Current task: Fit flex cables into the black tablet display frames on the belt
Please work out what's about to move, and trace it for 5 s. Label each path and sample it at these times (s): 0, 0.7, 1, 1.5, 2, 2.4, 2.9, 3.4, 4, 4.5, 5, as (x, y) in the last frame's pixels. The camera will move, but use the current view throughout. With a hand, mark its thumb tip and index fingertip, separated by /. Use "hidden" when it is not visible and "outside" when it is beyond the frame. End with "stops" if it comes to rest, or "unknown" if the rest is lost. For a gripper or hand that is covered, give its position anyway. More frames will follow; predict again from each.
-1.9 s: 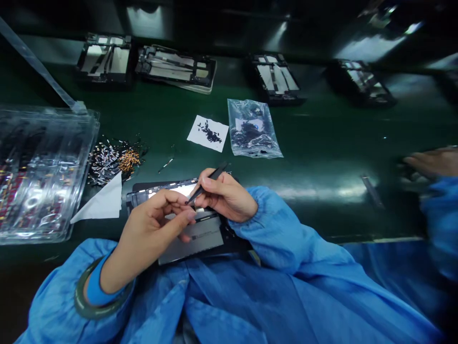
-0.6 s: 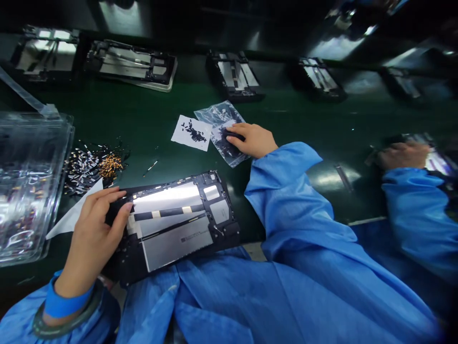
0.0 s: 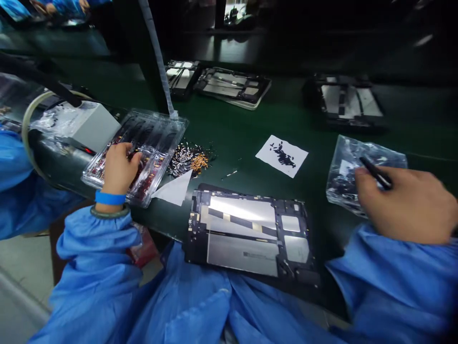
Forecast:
black tweezers: (375, 173) (288, 193) (249, 180) (268, 183) (263, 196) (223, 214) (245, 213) (271, 182) (297, 194) (248, 215) (242, 217)
clear plastic bag of small black parts: (361, 174) (373, 178) stops
thin black flex cable: hidden (160, 133) (241, 190) (244, 185) (235, 189) (223, 186) (220, 186) (242, 171) (256, 184) (253, 193) (250, 199)
left hand: (140, 154)/(135, 150) (157, 148)/(158, 147) (228, 199)/(226, 197) (236, 198)/(229, 194) (232, 197)/(225, 202) (223, 195)/(226, 193) (219, 193)/(224, 194) (220, 196)/(222, 193) unknown
right hand: (353, 178)/(364, 167) (270, 188)/(261, 186) (221, 185)/(220, 190) (243, 183)/(231, 189) (241, 204)/(243, 210) (230, 194)/(222, 191) (239, 199)/(230, 199) (235, 179)/(229, 186) (255, 194)/(253, 203) (263, 204)/(253, 199) (261, 208)/(252, 206)

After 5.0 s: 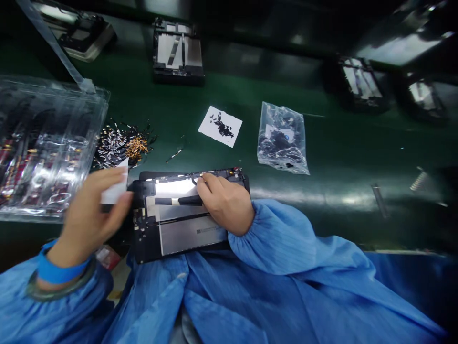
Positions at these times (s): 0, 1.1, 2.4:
black tweezers: (190, 200) hidden (284, 210)
black tablet display frame: (190, 215) (191, 215) (111, 125)
left hand: (147, 199)/(150, 183) (178, 191)/(194, 183) (176, 165)/(170, 183)
right hand: (205, 186)/(199, 185) (217, 187)/(209, 181) (262, 218)/(247, 201)

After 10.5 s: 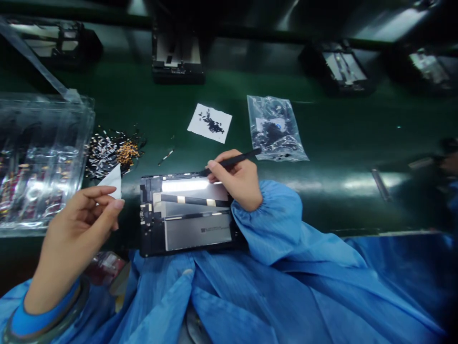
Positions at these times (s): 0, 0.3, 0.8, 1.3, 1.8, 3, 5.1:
black tweezers: (233, 161) (234, 161) (239, 159) (243, 160) (255, 163) (212, 184) (215, 198)
thin black flex cable: hidden hidden hidden hidden outside (157, 170) hidden
left hand: (122, 200)/(113, 191) (21, 185)/(12, 181) (36, 166)/(23, 162) (37, 165)/(19, 161) outside (177, 200)/(186, 197) unknown
right hand: (208, 162)/(213, 165) (209, 160)/(218, 162) (210, 161)/(216, 164) (211, 160)/(218, 164) (229, 162)/(223, 166) (178, 185)/(179, 181) (216, 184)/(205, 178)

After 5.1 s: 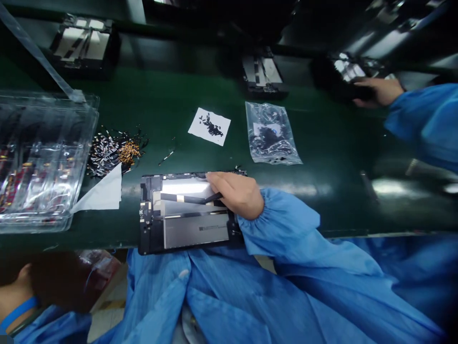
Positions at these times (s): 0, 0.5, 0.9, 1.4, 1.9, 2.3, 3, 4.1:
black tweezers: (213, 198) (208, 201) hidden hidden hidden (258, 203) (280, 209) (293, 208)
black tablet display frame: (192, 212) (193, 211) (193, 211) (193, 211) (194, 210) (197, 211) (142, 161) (209, 220)
thin black flex cable: hidden (200, 179) (200, 178) (206, 179) (206, 179) (212, 179) hidden hidden
right hand: (215, 184)/(204, 178) (214, 185)/(204, 181) (211, 185)/(205, 184) (223, 189)/(212, 181) (221, 189)/(212, 181) (249, 191)/(238, 182) (260, 212)/(242, 190) (274, 203)/(246, 191)

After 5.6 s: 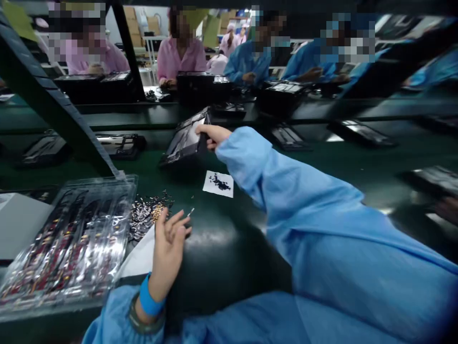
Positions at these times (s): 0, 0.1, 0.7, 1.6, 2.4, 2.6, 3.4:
black tweezers: hidden hidden (354, 231) (312, 205) (321, 209) (303, 221) (247, 230)
black tablet display frame: (186, 140) (198, 154) (216, 272) (230, 264) (230, 265) (241, 264) (235, 267)
left hand: (178, 224)/(167, 207) (167, 221)/(167, 204) (189, 240)/(176, 223) (206, 246)/(200, 235) (204, 243)/(202, 233) (219, 250)/(215, 233) (232, 258)/(219, 255)
right hand: (193, 132)/(204, 132) (208, 149)/(219, 153) (376, 211)/(339, 226) (294, 199)/(294, 199) (299, 202)/(299, 204) (286, 219)/(279, 220) (238, 226)/(234, 232)

